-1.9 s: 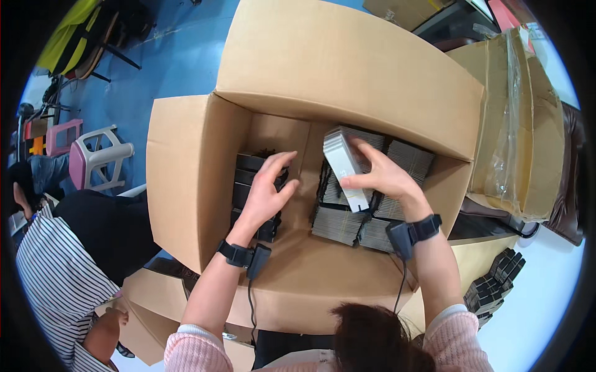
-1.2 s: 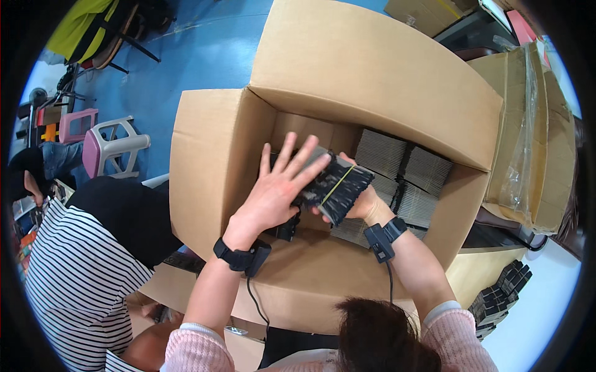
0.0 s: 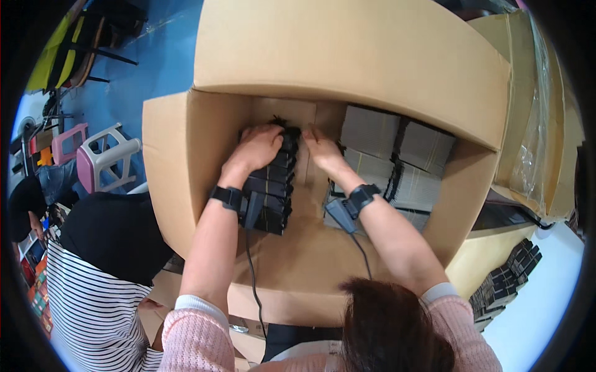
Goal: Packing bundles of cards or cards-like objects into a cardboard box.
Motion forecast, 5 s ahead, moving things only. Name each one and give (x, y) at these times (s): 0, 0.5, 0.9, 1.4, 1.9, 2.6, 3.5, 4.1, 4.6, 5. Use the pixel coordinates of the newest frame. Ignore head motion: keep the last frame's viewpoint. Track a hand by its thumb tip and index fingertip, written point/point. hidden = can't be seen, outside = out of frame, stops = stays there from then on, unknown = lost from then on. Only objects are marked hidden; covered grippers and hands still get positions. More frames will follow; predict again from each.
rubber-banded bundle of black cards: (335, 214) (346, 214) (335, 234) (321, 167) (289, 120) (279, 124) (272, 125) stops
rubber-banded bundle of black cards: hidden hidden hidden (347, 212) (347, 212) (347, 212) (346, 215) (344, 214) (334, 202) (338, 170)
left hand: (279, 137)/(281, 129) (294, 124)/(276, 122) (330, 177)/(323, 188) (307, 183)/(314, 135) (280, 117)/(288, 99) (263, 131)/(272, 111) (315, 204)/(321, 186) (330, 215)/(339, 194) (313, 238)/(323, 153) (304, 120)/(290, 101)
right hand: (306, 135)/(309, 135) (347, 219)/(337, 194) (337, 243)/(317, 232) (337, 165)/(352, 128) (289, 112)/(286, 102) (344, 223)/(341, 205) (347, 217)/(336, 196) (348, 222)/(325, 219) (349, 230)/(349, 156) (353, 195)/(372, 133)

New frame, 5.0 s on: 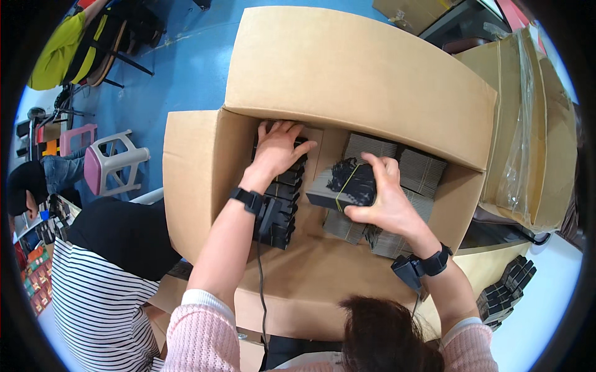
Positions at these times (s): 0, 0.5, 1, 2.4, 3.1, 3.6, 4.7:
rubber-banded bundle of black cards: (341, 186) (282, 133) (279, 130) (285, 128) stops
left hand: (311, 145)/(300, 127) (302, 162)/(284, 142) (304, 161)/(286, 142) (250, 269)/(253, 258) (257, 269)/(260, 262) (295, 260)/(294, 240) (325, 234)/(322, 219)
right hand: (352, 211)/(370, 158) (299, 143)/(305, 128) (289, 130)/(305, 123) (297, 240)/(297, 235) (291, 193)/(289, 184) (338, 191)/(333, 178) (361, 260)/(361, 256)

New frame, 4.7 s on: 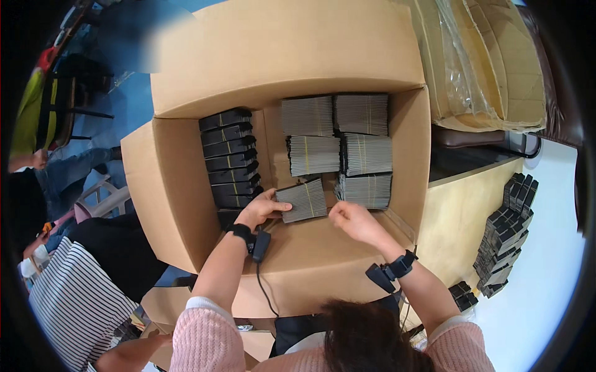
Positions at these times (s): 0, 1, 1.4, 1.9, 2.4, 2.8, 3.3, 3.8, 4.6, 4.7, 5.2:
tall stack of grey-edged card bundles: (314, 155) (314, 155) (319, 160) (322, 165) (321, 169) (304, 181) (470, 249) (475, 252) (484, 257) stops
stack of grey-edged card bundles: (307, 116) (307, 116) (307, 116) (307, 116) (307, 116) (307, 116) (307, 116) (307, 116) (307, 116) (307, 116) (324, 125)
left hand: (293, 205)/(288, 193) (270, 148)/(279, 153) (279, 138)/(288, 144) (286, 142)/(291, 150) (285, 147)/(303, 149) (257, 166)/(284, 161) (426, 211)/(427, 204) (466, 230)/(455, 226) (293, 110)/(285, 111) (306, 109)/(298, 108) (318, 121)/(293, 110)
right hand: (333, 219)/(334, 216) (318, 160)/(320, 146) (331, 165)/(320, 163) (336, 167)/(322, 162) (335, 167)/(322, 161) (323, 171)/(310, 166) (459, 218)/(449, 206) (469, 252)/(465, 249) (402, 210)/(384, 209) (346, 156)/(331, 165) (346, 126)/(326, 129)

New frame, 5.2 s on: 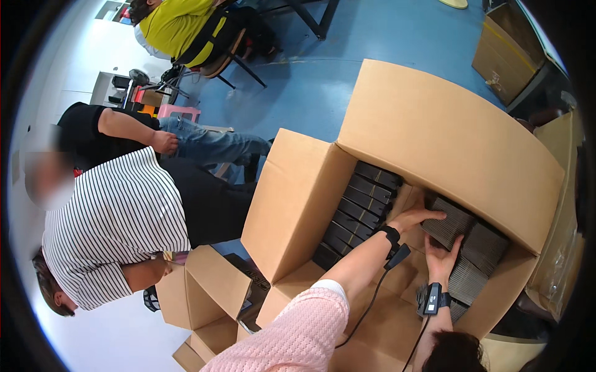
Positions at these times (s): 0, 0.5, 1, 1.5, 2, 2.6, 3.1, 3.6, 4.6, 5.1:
stack of grey-edged card bundles: (446, 222) (437, 235) (468, 359) (498, 371) outside stops
left hand: (444, 217)/(429, 192) (430, 230)/(420, 210) (448, 371)/(460, 321) (497, 366)/(501, 344) outside/(490, 359) outside outside outside outside outside/(380, 368)
right hand: (461, 234)/(443, 226) (455, 243)/(438, 230) outside/(474, 352) outside/(501, 363) outside outside outside outside outside outside

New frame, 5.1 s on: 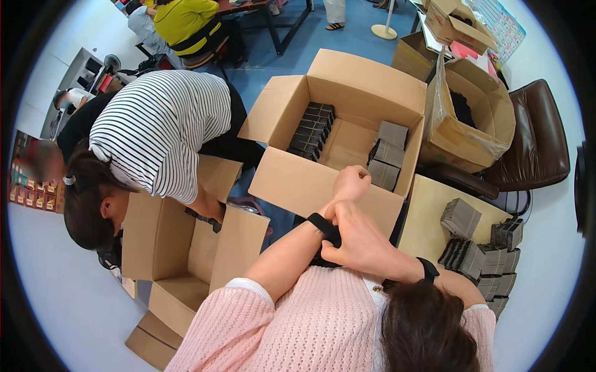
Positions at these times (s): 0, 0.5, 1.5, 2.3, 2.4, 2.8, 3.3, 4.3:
left hand: (369, 178)/(367, 176) (373, 199)/(375, 195) (336, 252)/(336, 233) (322, 242)/(329, 231) (322, 242)/(330, 233) (336, 226)/(340, 206) (329, 215)/(340, 214) (415, 178)/(413, 173)
right hand: (330, 239)/(335, 217) (341, 260)/(347, 242) (331, 259)/(330, 246) (355, 252)/(358, 238) (355, 254)/(356, 240) (351, 246)/(353, 233) (368, 201)/(369, 195) (346, 174)/(351, 172)

